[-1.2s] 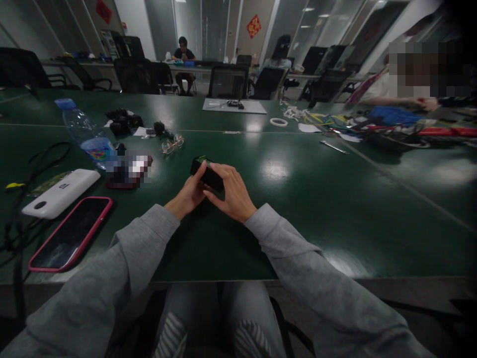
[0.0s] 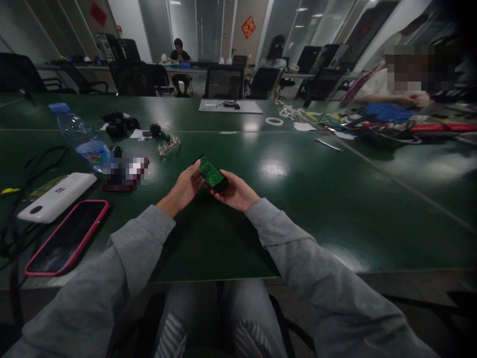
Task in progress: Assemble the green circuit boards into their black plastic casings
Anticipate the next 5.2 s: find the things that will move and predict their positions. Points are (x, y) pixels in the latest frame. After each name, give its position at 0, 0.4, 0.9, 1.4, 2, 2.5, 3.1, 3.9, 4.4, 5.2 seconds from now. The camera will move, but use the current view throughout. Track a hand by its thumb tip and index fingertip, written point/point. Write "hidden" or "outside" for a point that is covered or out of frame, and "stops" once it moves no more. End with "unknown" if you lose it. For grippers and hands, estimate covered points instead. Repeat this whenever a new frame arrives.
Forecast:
green circuit board with small screen: (211, 174) hidden hidden hidden hidden (205, 182) (198, 182) (202, 178) (207, 175) (202, 179)
black plastic casing: (215, 181) (200, 178) (198, 178) (197, 179) (202, 173) (216, 157) (223, 173) (229, 176) stops
left hand: (200, 162)/(207, 164) (189, 158)/(213, 166) unknown
right hand: (220, 169)/(211, 176) (197, 193)/(203, 166) (186, 202)/(193, 164) (188, 198)/(199, 163) (206, 183)/(205, 160) (222, 169)/(223, 145) (225, 179)/(225, 167) (198, 191)/(206, 165) (205, 185)/(211, 167) (203, 193)/(205, 172)

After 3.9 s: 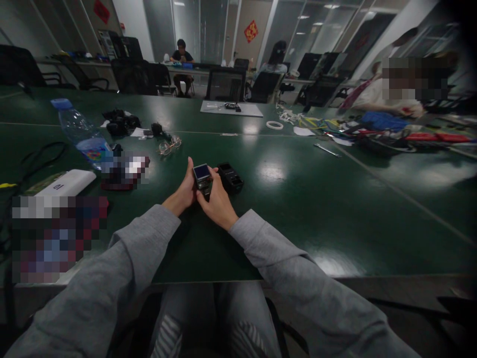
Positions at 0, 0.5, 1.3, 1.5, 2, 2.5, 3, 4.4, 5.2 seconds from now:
left hand: (191, 156)/(217, 168) (213, 171)/(205, 165) (204, 172)/(200, 172) (203, 172)/(201, 173) (203, 168)/(203, 167) (207, 173)/(198, 156) (199, 200)/(196, 158) (205, 194)/(199, 159) (185, 181)/(190, 160)
right hand: (199, 191)/(208, 166) (206, 186)/(212, 168) (204, 194)/(206, 173) (202, 195)/(204, 175) (197, 195)/(205, 179) (205, 187)/(208, 176) (232, 173)/(235, 162) (223, 189)/(223, 169) (239, 177)/(241, 165)

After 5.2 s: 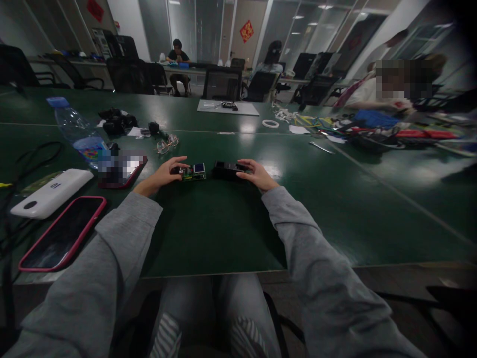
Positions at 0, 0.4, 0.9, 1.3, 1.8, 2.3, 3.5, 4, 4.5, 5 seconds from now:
green circuit board with small screen: (193, 172) (194, 172) (192, 177) (195, 173) (196, 172) (205, 173) stops
left hand: (183, 178)/(187, 158) (182, 181)/(190, 162) (181, 182)/(192, 166) (186, 182)/(193, 167) (189, 176)/(191, 165) (195, 177)/(196, 161) (200, 186)/(200, 166) (205, 185)/(195, 158) stops
right hand: (236, 174)/(238, 162) (233, 179)/(233, 165) (231, 182)/(230, 168) (234, 173)/(239, 163) (230, 174)/(234, 160) (226, 181)/(229, 163) (224, 184)/(224, 163) (223, 184)/(223, 164) (224, 181)/(225, 163) (234, 170)/(237, 160)

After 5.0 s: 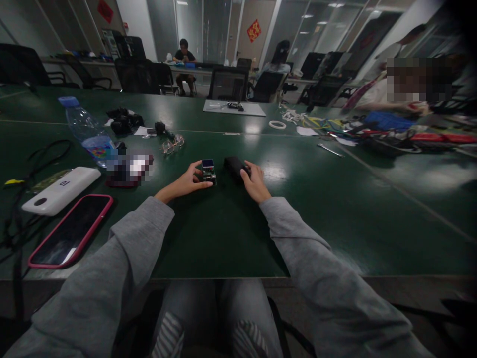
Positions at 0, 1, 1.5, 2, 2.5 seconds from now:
black plastic casing: (236, 169) (245, 169) (323, 192) (469, 235) (469, 235)
left hand: (209, 186)/(202, 161) (208, 185)/(202, 162) (208, 184)/(201, 163) (202, 171)/(201, 164) (189, 162)/(195, 163)

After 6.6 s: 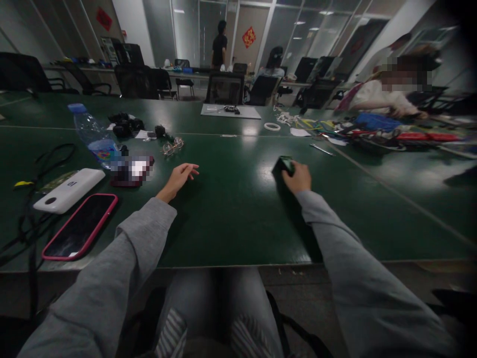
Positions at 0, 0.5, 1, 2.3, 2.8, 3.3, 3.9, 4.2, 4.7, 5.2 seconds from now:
green circuit board with small screen: (287, 164) (206, 177) (213, 175) (210, 177) (209, 171) (210, 170) (216, 164) stops
black plastic casing: (284, 169) (206, 183) (214, 180) (210, 180) (209, 174) (210, 174) (216, 168) stops
left hand: (193, 165)/(198, 167) (199, 166)/(202, 168) (204, 172)/(202, 166) (208, 183)/(202, 176) unknown
right hand: (286, 173)/(293, 163) (207, 190)/(209, 172) (217, 184)/(216, 169) (220, 173)/(222, 171) (220, 171)/(224, 170) (221, 168)/(222, 167) (225, 163)/(226, 160) stops

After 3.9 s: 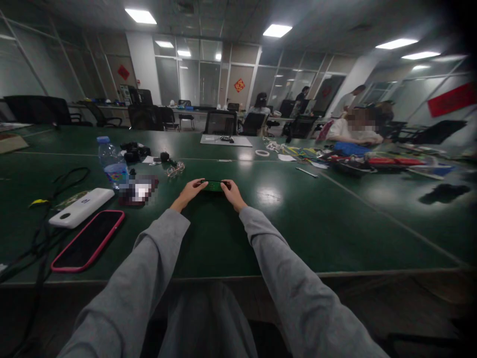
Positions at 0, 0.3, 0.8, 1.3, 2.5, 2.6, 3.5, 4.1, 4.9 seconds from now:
black plastic casing: (213, 189) (213, 188) (213, 190) (213, 188) (213, 192) (212, 192) (213, 188) (210, 188) (217, 179)
left hand: (209, 184)/(207, 180) (207, 184)/(206, 179) (207, 184)/(205, 180) (207, 185)/(205, 180) (206, 186)/(205, 181) (205, 186)/(204, 181) (206, 186)/(203, 179) (209, 191)/(206, 181) (205, 197)/(206, 183)
right hand: (221, 184)/(222, 183) (220, 184)/(221, 182) (220, 186)/(221, 183) (220, 187)/(221, 183) (218, 188)/(220, 184) (218, 188)/(220, 183) (219, 195)/(218, 184) (213, 194)/(214, 182) (219, 186)/(220, 174)

